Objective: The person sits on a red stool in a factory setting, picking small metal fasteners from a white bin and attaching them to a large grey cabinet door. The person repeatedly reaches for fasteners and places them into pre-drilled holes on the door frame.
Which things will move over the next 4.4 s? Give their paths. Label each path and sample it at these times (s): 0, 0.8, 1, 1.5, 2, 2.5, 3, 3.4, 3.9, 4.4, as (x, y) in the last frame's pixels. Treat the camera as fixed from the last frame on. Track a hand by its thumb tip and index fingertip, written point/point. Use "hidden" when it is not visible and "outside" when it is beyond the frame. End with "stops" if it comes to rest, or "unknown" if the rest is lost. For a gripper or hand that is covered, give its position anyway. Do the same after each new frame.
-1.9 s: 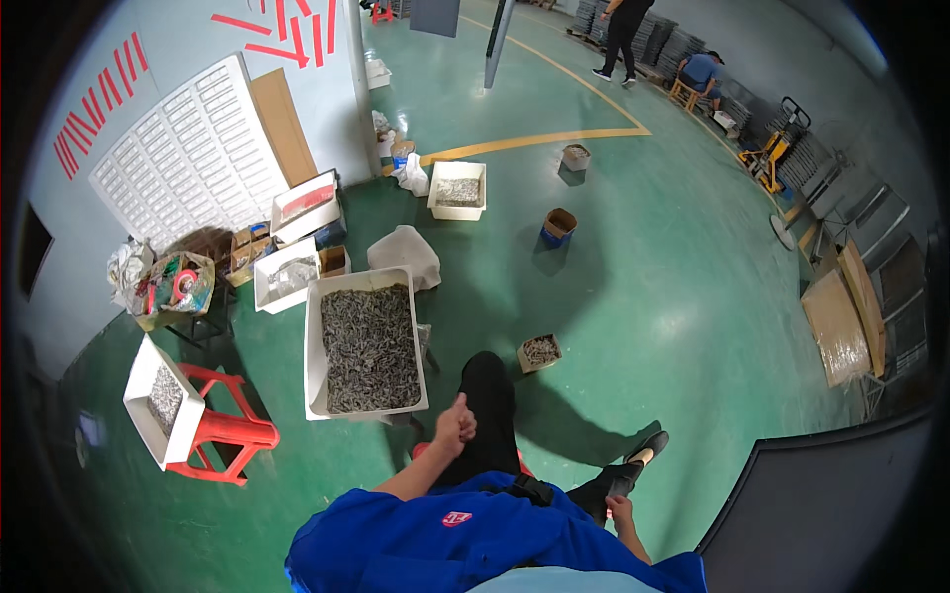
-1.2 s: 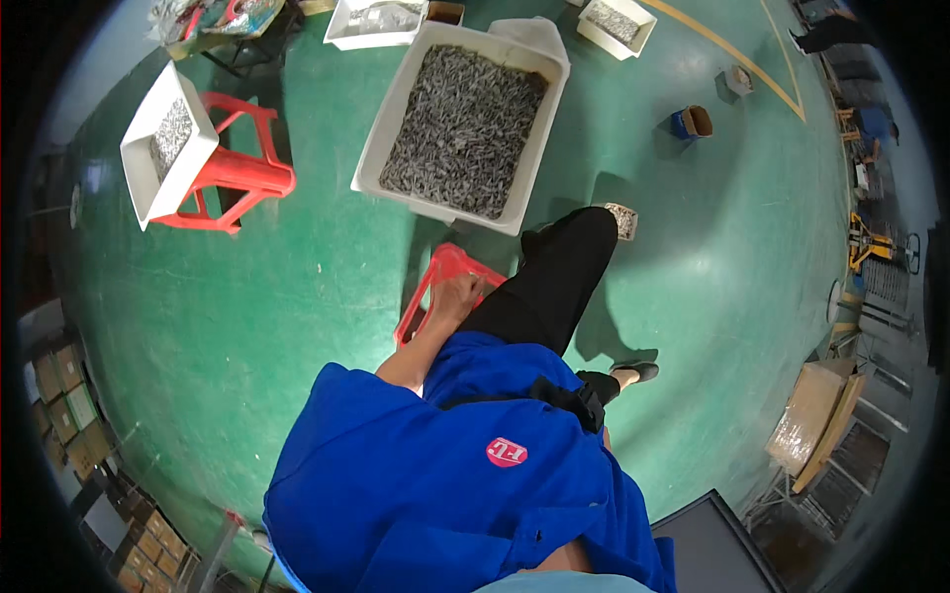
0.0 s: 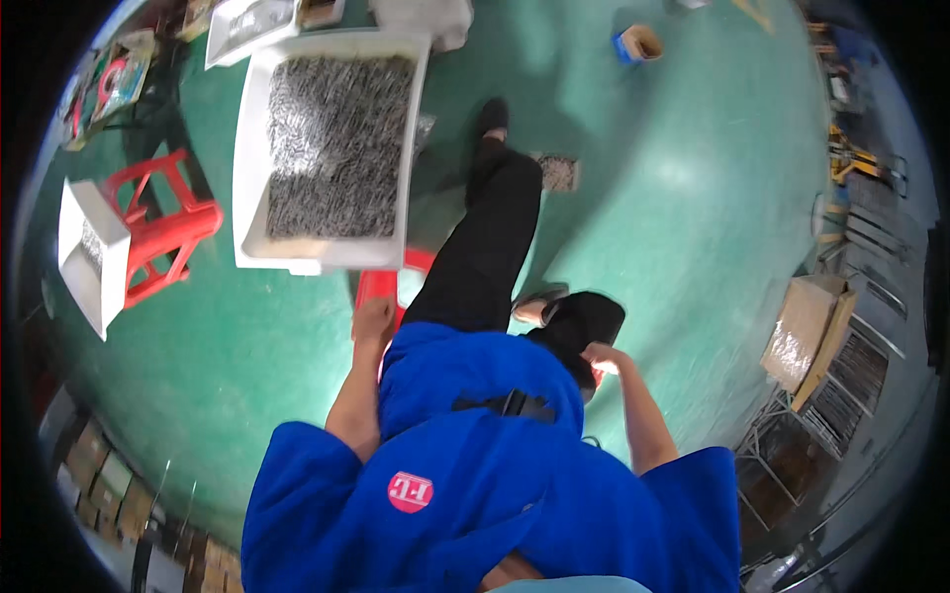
left hand: (389, 301)/(385, 310) (379, 293)/(373, 301) (410, 296)/(402, 301) (564, 208)/(556, 181) (472, 218)/(467, 208) (512, 197)/(510, 191) (478, 223)/(476, 219) (432, 234)/(432, 230) (535, 248)/(534, 256) (521, 257)/(522, 260)
right hand: (580, 360)/(587, 374) (515, 270)/(518, 277) (530, 229)/(528, 233) (513, 269)/(524, 272) (514, 250)/(512, 245) (571, 231)/(567, 219) (528, 274)/(527, 263) (496, 270)/(498, 259) (518, 277)/(524, 277) (504, 281)/(507, 279)

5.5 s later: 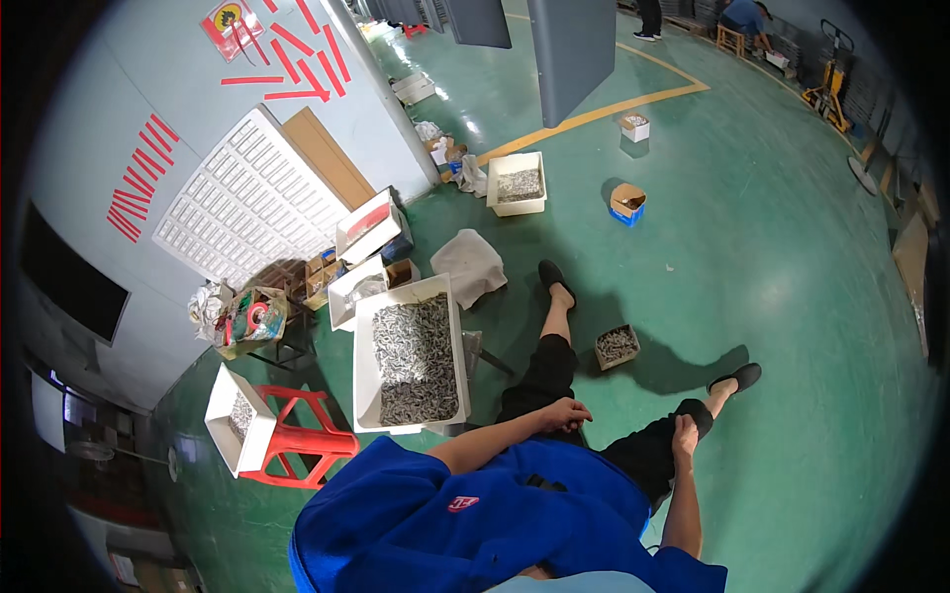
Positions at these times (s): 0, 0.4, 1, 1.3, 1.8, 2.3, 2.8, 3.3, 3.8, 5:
grey cabinet door: (573, 56) (573, 56) (573, 56) (573, 56) (573, 56) (573, 56) (573, 56) (573, 56) (573, 56) (720, 31)
left hand: (589, 415)/(589, 421) (592, 414)/(596, 419) (597, 415)/(593, 426) (609, 402)/(595, 419) (606, 401)/(594, 421) (607, 399)/(589, 419) (604, 401)/(595, 417) (600, 399)/(592, 415) (594, 407)/(594, 416) (598, 408)/(602, 415)
right hand: (679, 419)/(681, 422) (683, 449)/(680, 456) (627, 439)/(634, 435) (610, 436)/(618, 432) (595, 415)/(595, 404) (603, 412)/(604, 412) (602, 410)/(603, 410) (600, 410)/(601, 409) (604, 411)/(606, 411) (721, 279)/(721, 263)

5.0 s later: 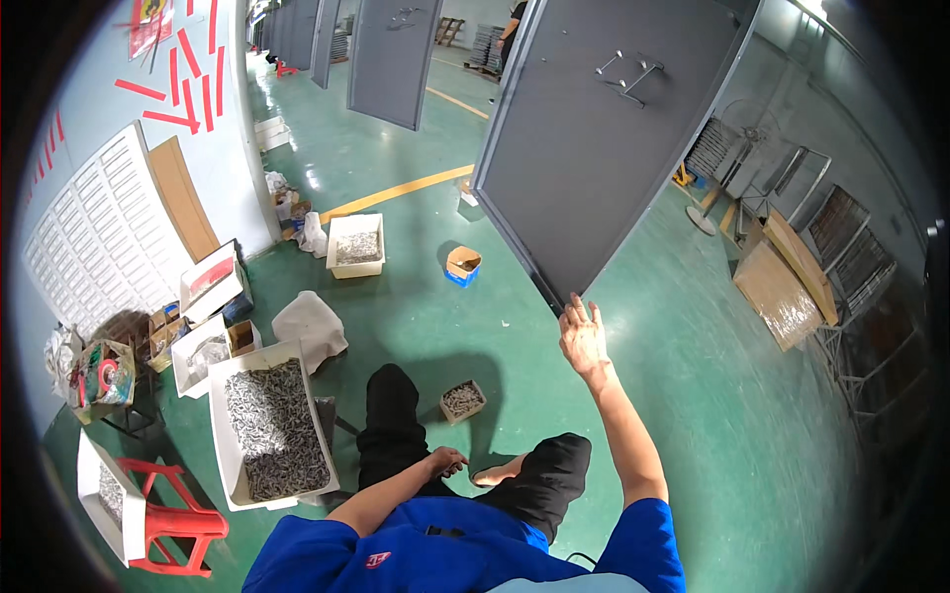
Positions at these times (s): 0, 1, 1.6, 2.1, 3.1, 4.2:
grey cabinet door: (601, 126) (581, 240) (627, 179) (651, 177) (665, 183) (705, 227)
right hand: (568, 329)/(567, 315) (594, 357)/(594, 351) (608, 365)/(611, 363) (631, 368)/(635, 368) (634, 378)/(640, 377) (645, 426)/(650, 426)

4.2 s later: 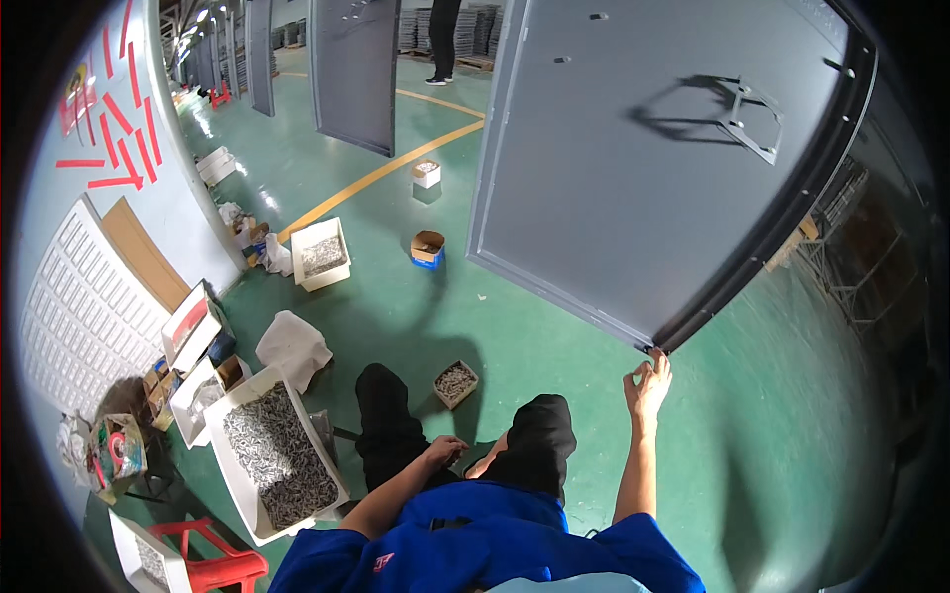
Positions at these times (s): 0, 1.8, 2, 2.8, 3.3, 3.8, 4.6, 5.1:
grey cabinet door: (653, 163) (763, 223) (771, 227) (783, 254) (769, 240) (745, 312) (773, 339) (742, 412)
left hand: (460, 444)/(467, 447) (463, 440)/(466, 449) (463, 438)/(470, 443) (441, 411)/(437, 402) (432, 399)/(430, 376) (418, 395)/(423, 385) (430, 432)/(439, 428) (428, 430)/(427, 428)
right hand: (636, 376)/(640, 375) (602, 369)/(609, 368) (610, 374)/(618, 375) (616, 380)/(623, 380) (614, 378)/(620, 380) (618, 385)/(624, 386) (605, 384)/(612, 383) (502, 389)/(507, 387)

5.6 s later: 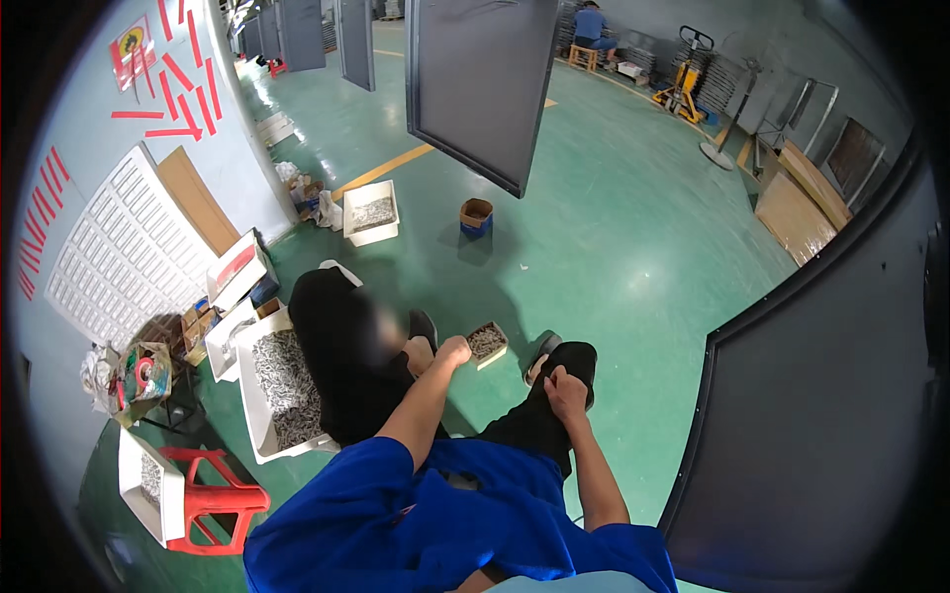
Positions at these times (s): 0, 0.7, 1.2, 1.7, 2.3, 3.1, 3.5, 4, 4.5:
left hand: (462, 355)/(458, 357) (455, 376)/(451, 379) (442, 389)/(441, 388) (444, 396)/(452, 399) (426, 312)/(425, 312) (412, 328)/(412, 329) (419, 368)/(417, 366) (408, 371)/(405, 370) (414, 354)/(412, 356)
right hand: (547, 381)/(556, 381) (550, 386)/(558, 385) (548, 381)/(557, 382) (535, 393)/(534, 403) (553, 355)/(558, 354) (529, 378)/(537, 382) (515, 389)/(523, 391) stops

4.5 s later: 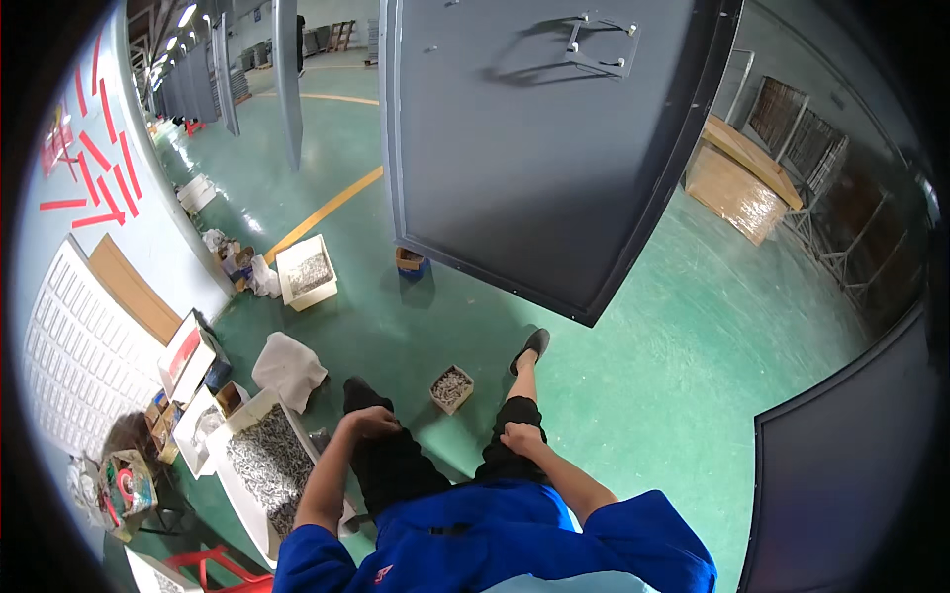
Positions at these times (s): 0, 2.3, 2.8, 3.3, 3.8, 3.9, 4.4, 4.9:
grey cabinet door: (549, 141) (549, 141) (584, 151) (631, 167) (691, 193) stops
left hand: (395, 429)/(393, 431) (465, 441)/(460, 454) (467, 440)/(462, 453) (465, 437)/(461, 450) (473, 445)/(478, 447) (467, 446)/(473, 449) (465, 446)/(464, 452) (466, 440)/(471, 443)

